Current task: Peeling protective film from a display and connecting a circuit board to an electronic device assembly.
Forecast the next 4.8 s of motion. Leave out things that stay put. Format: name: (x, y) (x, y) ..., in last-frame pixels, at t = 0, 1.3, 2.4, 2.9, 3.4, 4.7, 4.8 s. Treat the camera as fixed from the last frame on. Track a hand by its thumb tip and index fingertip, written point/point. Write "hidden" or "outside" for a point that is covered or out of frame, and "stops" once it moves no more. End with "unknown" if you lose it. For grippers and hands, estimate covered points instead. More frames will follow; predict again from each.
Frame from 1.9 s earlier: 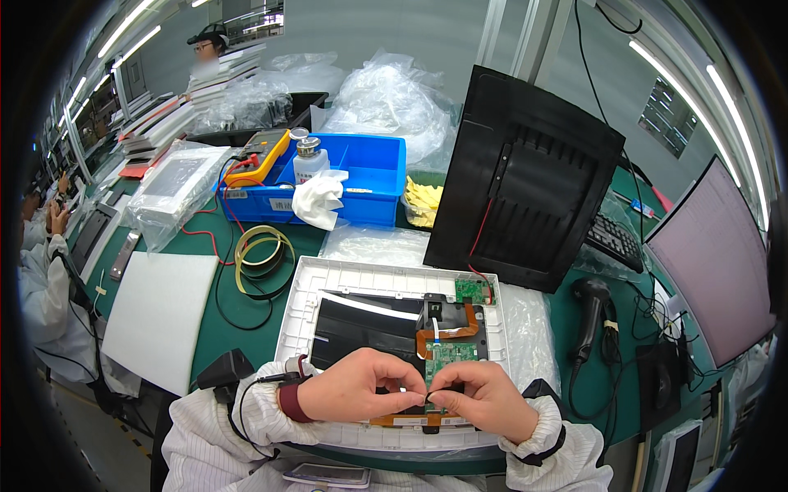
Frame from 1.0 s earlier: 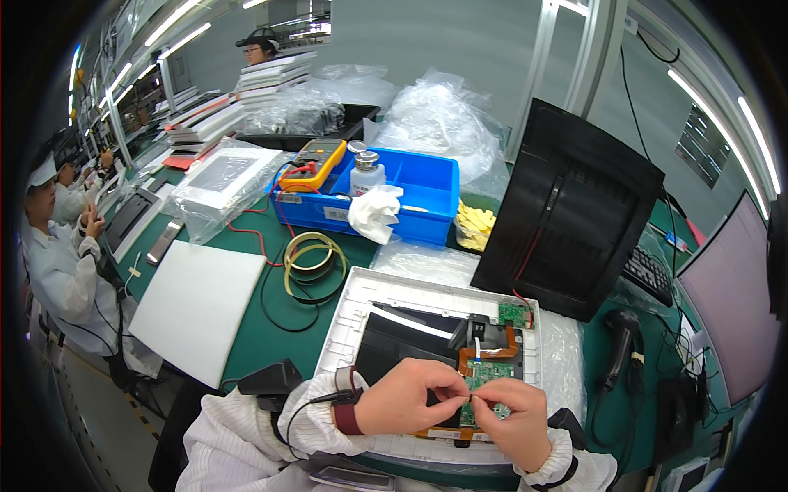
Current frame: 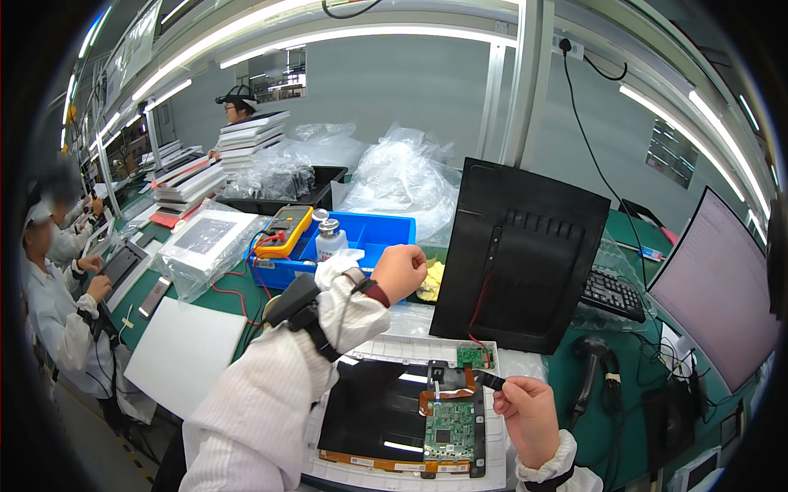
short black tape piece: (491, 380) (466, 391) (474, 388) (474, 385) (472, 388) (469, 392) (467, 392)
left hand: (422, 267)/(421, 267) (440, 396)/(454, 384) (459, 380)/(449, 379) (461, 381)/(451, 381) (460, 382)/(451, 383) (430, 388)/(430, 370) (418, 379)/(419, 362)
right hand: (506, 385)/(499, 383) (472, 410)/(473, 392) (477, 391)/(481, 395) (476, 389)/(484, 393) (475, 392)/(483, 395) (477, 392)/(494, 365) (478, 392)/(494, 365)

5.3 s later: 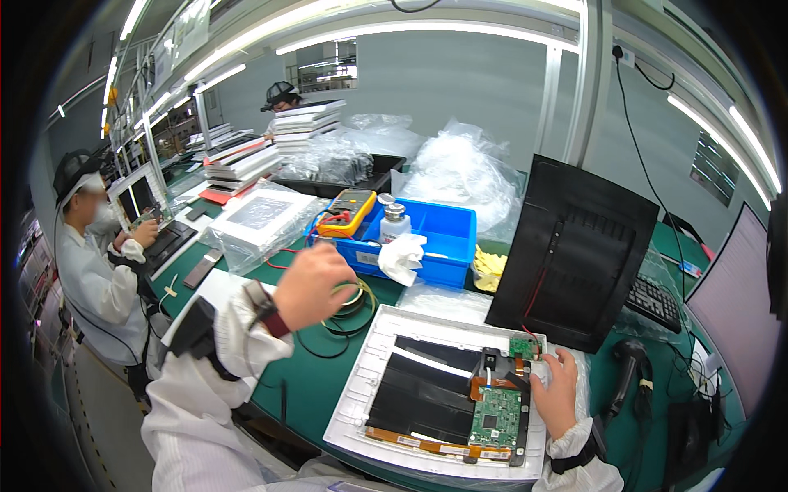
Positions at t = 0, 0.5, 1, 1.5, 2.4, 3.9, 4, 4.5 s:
roll of black tape with yellow backing: (351, 303) (352, 295) (346, 294) (335, 293) (355, 293) (380, 290) stops
left hand: (351, 289)/(348, 282) (349, 281)/(347, 278) (383, 296)/(383, 293) (426, 414)/(439, 398) (460, 421)/(460, 416) (465, 430)/(469, 423) (467, 431)/(470, 429) (466, 429)/(470, 430)
right hand: (535, 380)/(546, 360) (534, 378)/(544, 359) (528, 375)/(535, 355) (473, 427)/(469, 425) (473, 421)/(477, 414) (483, 424)/(478, 417) stops

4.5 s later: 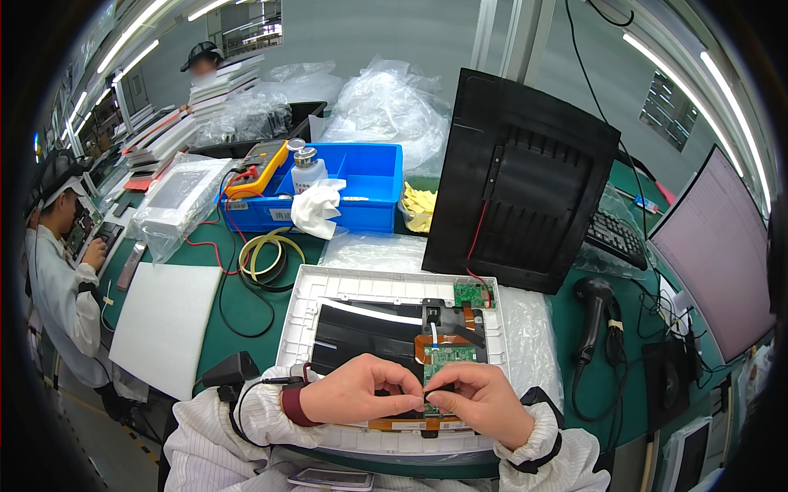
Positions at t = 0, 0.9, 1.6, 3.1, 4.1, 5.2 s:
short black tape piece: (427, 395) (425, 388) (474, 331) (462, 326) (463, 328) (438, 376)
yellow backing paper piece: hidden (423, 387) (404, 225) hidden hidden hidden
left hand: (416, 405)/(423, 404) (412, 397)/(416, 392) (390, 235)/(387, 237) (410, 247)/(413, 246) (420, 197)/(422, 197) (423, 388)/(423, 378)
right hand: (430, 400)/(423, 391) (431, 395)/(430, 388) (488, 339)/(480, 339) (475, 333)/(469, 331) (476, 335)/(470, 335) (452, 391)/(445, 381)

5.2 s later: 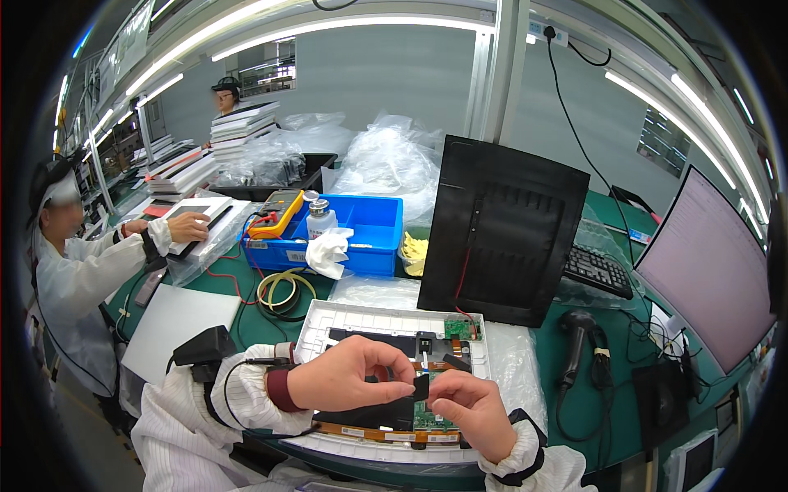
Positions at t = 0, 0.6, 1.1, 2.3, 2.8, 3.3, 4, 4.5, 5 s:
short black tape piece: (421, 387) (421, 371) (423, 351) (425, 355) (428, 358) stops
left hand: (407, 394)/(409, 388) (411, 373)/(410, 366) (415, 341)/(413, 335) (416, 346)/(412, 338) (423, 355)/(419, 351) (423, 354)/(419, 350) (422, 356)/(418, 352) (423, 361)/(419, 358) (424, 363)/(422, 360)
right hand: (434, 401)/(428, 393) (435, 384)/(430, 385) (430, 367)/(441, 369) (431, 368)/(435, 364) stops

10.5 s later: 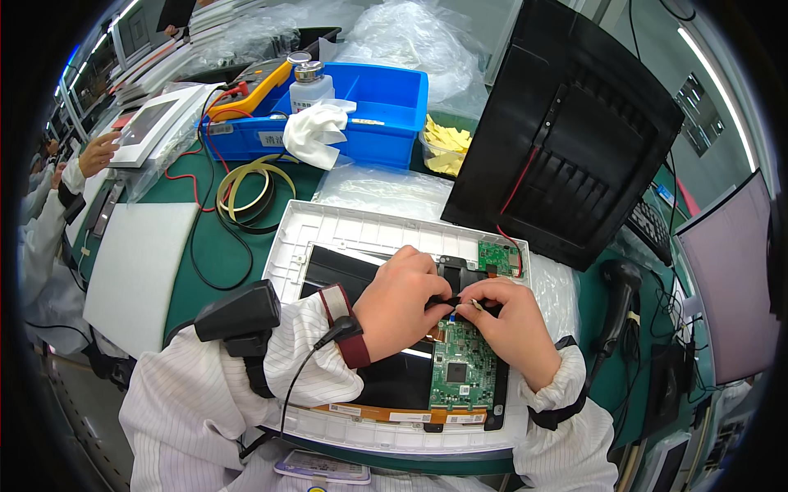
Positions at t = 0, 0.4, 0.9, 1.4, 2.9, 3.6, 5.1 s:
left hand: (442, 311)/(445, 298) (441, 307)/(441, 290) (440, 302)/(436, 273) (434, 286)/(437, 267) (410, 314)/(454, 318) (427, 311)/(460, 302) (406, 312)/(447, 321)
right hand: (462, 309)/(465, 302) (460, 304)/(464, 296) (460, 306)/(465, 300) (458, 306)/(464, 298) (462, 331)/(466, 319) stops

